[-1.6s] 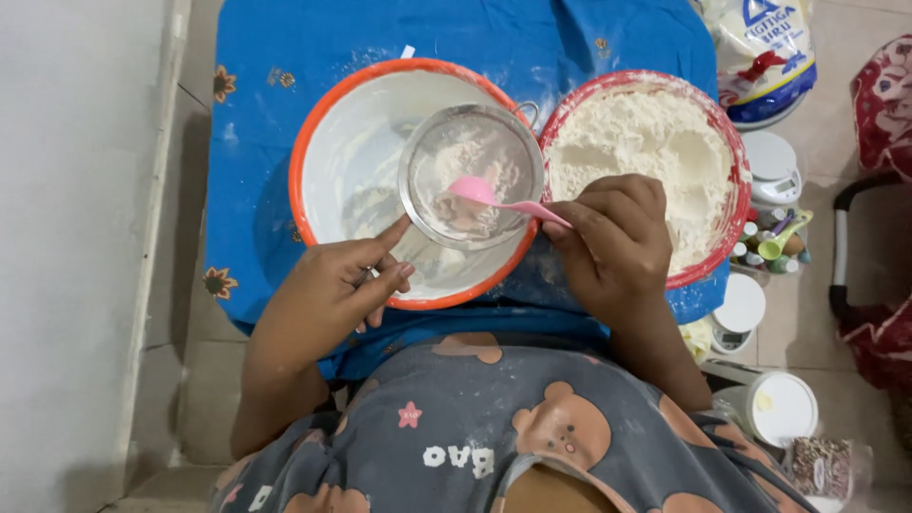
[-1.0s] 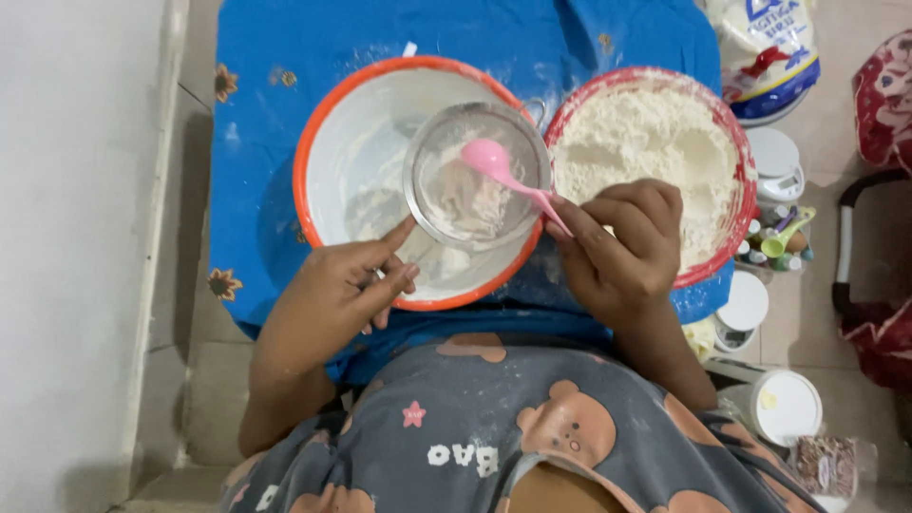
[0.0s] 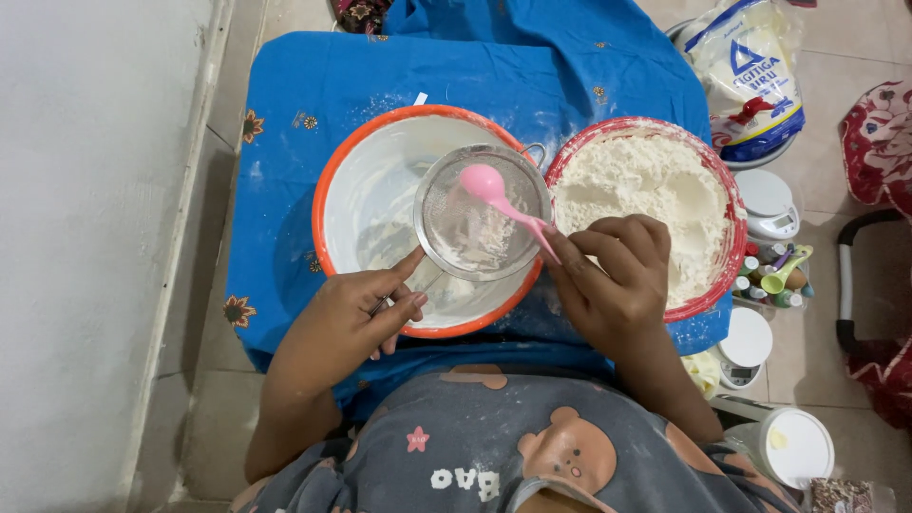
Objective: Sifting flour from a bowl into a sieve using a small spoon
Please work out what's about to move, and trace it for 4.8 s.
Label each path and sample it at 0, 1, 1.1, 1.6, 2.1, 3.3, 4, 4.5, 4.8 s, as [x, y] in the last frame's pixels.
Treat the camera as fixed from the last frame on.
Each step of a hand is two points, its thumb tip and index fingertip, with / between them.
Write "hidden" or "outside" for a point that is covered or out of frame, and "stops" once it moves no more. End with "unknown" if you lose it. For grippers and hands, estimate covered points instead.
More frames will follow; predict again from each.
small pink plastic spoon: [507, 208] [514, 221] [523, 222] [520, 220] [497, 268] [508, 241] [710, 209] [623, 216] [667, 220]
left hand: [413, 300]/[425, 255] [413, 295]/[429, 271] [414, 297]/[427, 273] [414, 293]/[427, 261] [413, 293]/[423, 257] [418, 290]/[431, 269] [422, 299]/[425, 254] [419, 298]/[425, 292] [421, 298]/[424, 256]
right hand: [545, 245]/[544, 235] [544, 251]/[550, 245] [553, 253]/[557, 242] [551, 247]/[555, 244] [546, 275]/[544, 269] [557, 251]/[554, 246] [765, 235]/[774, 223] [649, 240]/[645, 235] [711, 236]/[706, 251]

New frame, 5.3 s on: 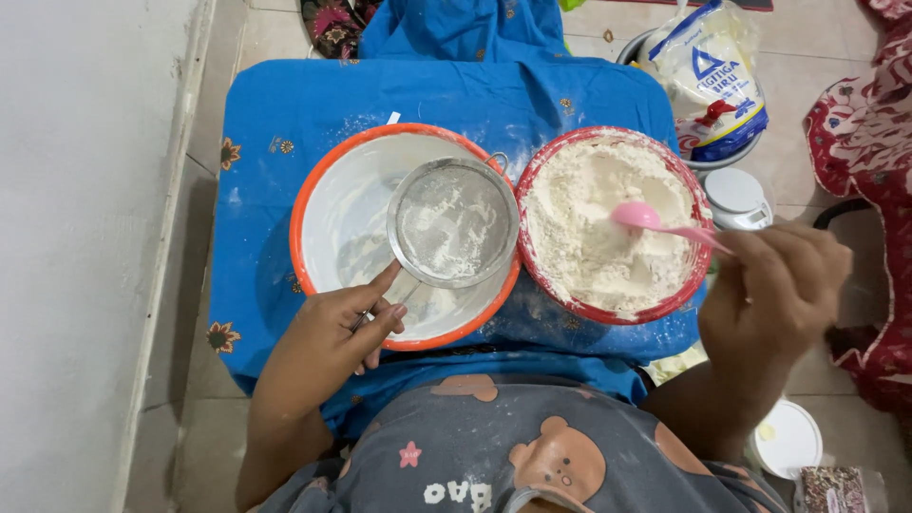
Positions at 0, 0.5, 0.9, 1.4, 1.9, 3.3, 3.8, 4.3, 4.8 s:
small pink plastic spoon: [665, 229] [673, 247] [673, 256] [655, 251] [660, 254] [460, 233] [477, 234] [492, 234] [467, 282]
left hand: [402, 315]/[404, 271] [403, 316]/[403, 272] [402, 316]/[404, 272] [402, 317]/[404, 273] [403, 317]/[405, 273] [406, 307]/[418, 311] [404, 321]/[404, 278] stops
right hand: [736, 230]/[723, 238] [710, 248]/[713, 244] [720, 248]/[760, 240] [675, 250]/[677, 239] [693, 263]/[695, 248] [499, 274]/[477, 264] [526, 262]/[525, 247] [538, 266]/[546, 258] [521, 299]/[526, 285]

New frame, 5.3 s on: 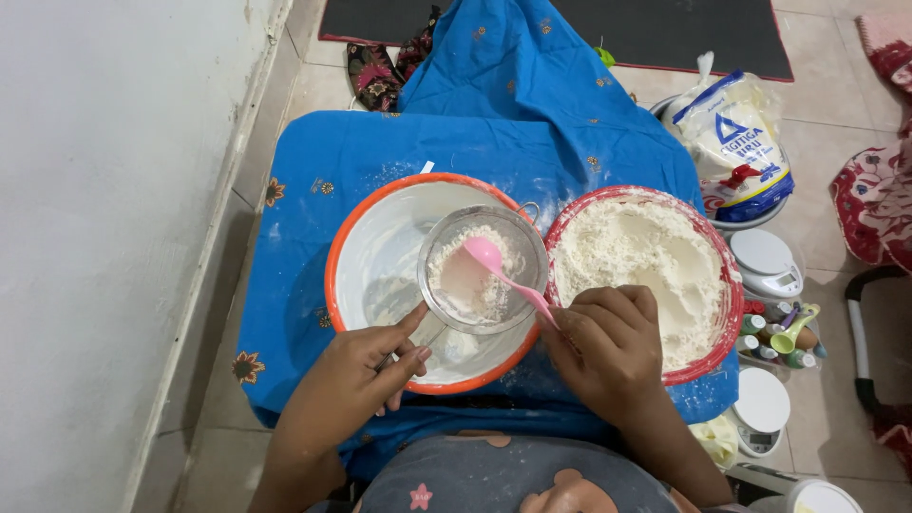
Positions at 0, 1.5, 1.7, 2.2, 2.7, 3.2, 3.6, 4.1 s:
small pink plastic spoon: [506, 278] [488, 309] [501, 283] [486, 306] [497, 321] [497, 285] [483, 306] [493, 311]
left hand: [427, 357]/[430, 317] [427, 359]/[432, 317] [426, 361]/[432, 345] [425, 360]/[435, 314] stops
right hand: [539, 316]/[552, 322] [528, 339]/[538, 341] [535, 325]/[543, 325] [533, 340]/[526, 329] [538, 344]/[540, 335] [530, 329]/[522, 299] [520, 335]/[507, 314] [521, 334]/[523, 320]

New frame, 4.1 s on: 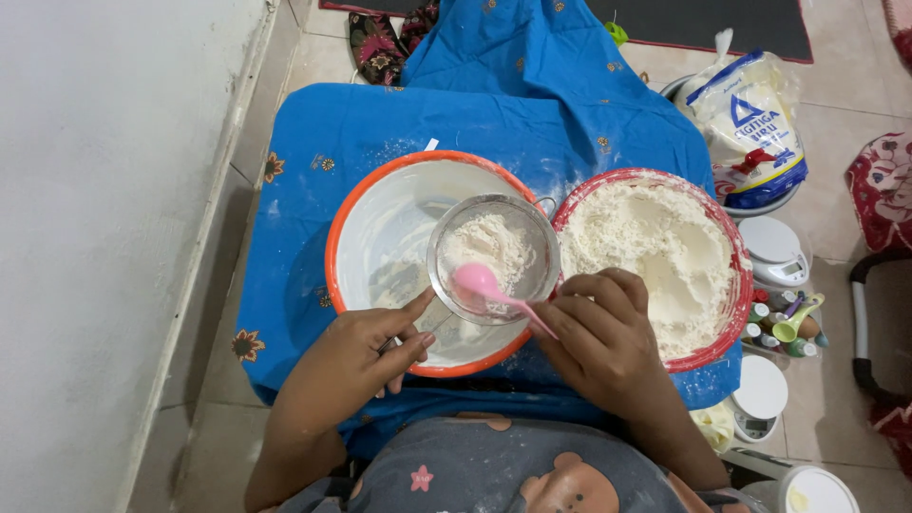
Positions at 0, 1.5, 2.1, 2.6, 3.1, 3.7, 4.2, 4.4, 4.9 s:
small pink plastic spoon: [500, 296] [538, 258] [497, 293] [495, 299] [501, 307] [503, 280] [516, 280] [525, 259] [500, 293]
right hand: [528, 320]/[531, 306] [557, 283]/[563, 270] [529, 320]/[527, 302] [527, 326]/[519, 308] [528, 332]/[521, 317] [533, 310]/[536, 294] [542, 307]/[548, 295] [551, 295]/[557, 283] [534, 317]/[525, 297]

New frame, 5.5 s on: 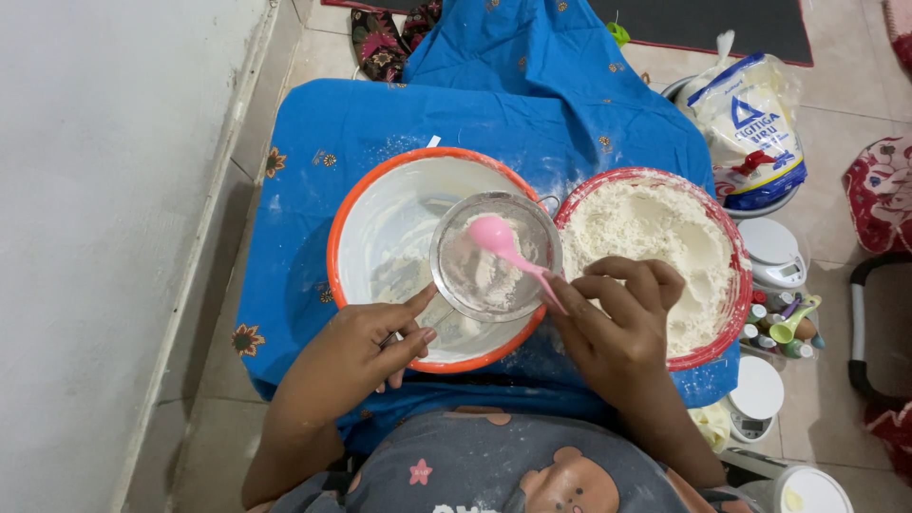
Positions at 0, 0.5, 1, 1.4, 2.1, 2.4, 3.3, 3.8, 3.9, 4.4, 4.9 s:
small pink plastic spoon: [514, 258] [504, 293] [519, 258] [514, 272] [513, 278] [517, 269] [516, 301] [551, 251] [547, 252] [504, 305] [508, 279]
right hand: [544, 294]/[546, 282] [535, 324]/[537, 301] [548, 294]/[550, 284] [544, 298]/[546, 291] [542, 307]/[542, 298] [548, 297]/[550, 296] [551, 319]/[554, 306] [576, 285]/[583, 279] [574, 283]/[578, 276] [540, 327]/[538, 311] [540, 309]/[542, 300]

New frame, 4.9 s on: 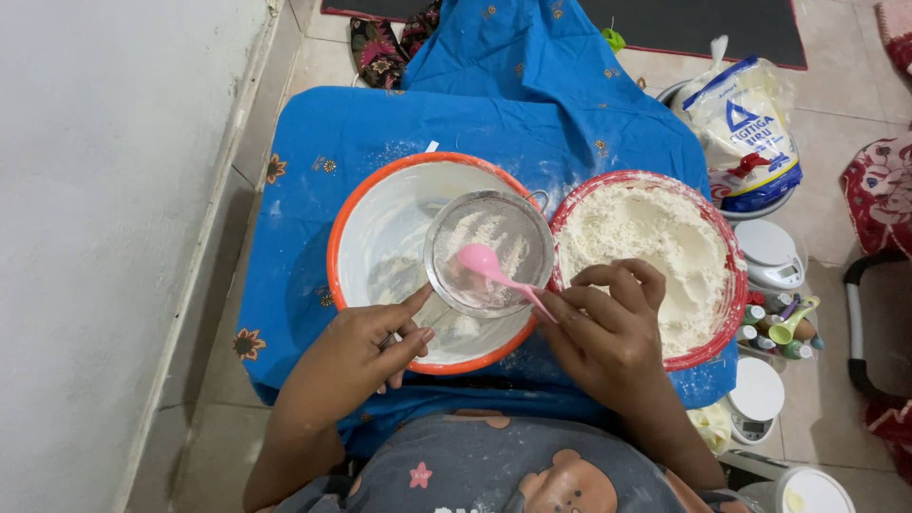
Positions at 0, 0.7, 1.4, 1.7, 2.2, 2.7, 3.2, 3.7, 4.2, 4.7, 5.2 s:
small pink plastic spoon: [503, 279] [501, 286] [494, 301] [503, 274] [524, 256] [504, 305] [510, 274] [503, 284] [495, 285] [527, 254] [505, 284]
right hand: [536, 308]/[537, 299] [537, 317]/[538, 304] [530, 333]/[530, 317] [535, 304]/[537, 294] [553, 291]/[554, 276] [544, 334]/[543, 312] [547, 309]/[543, 290] [540, 315]/[539, 297] [536, 322]/[532, 303] [558, 295]/[563, 275] [552, 307]/[549, 292]

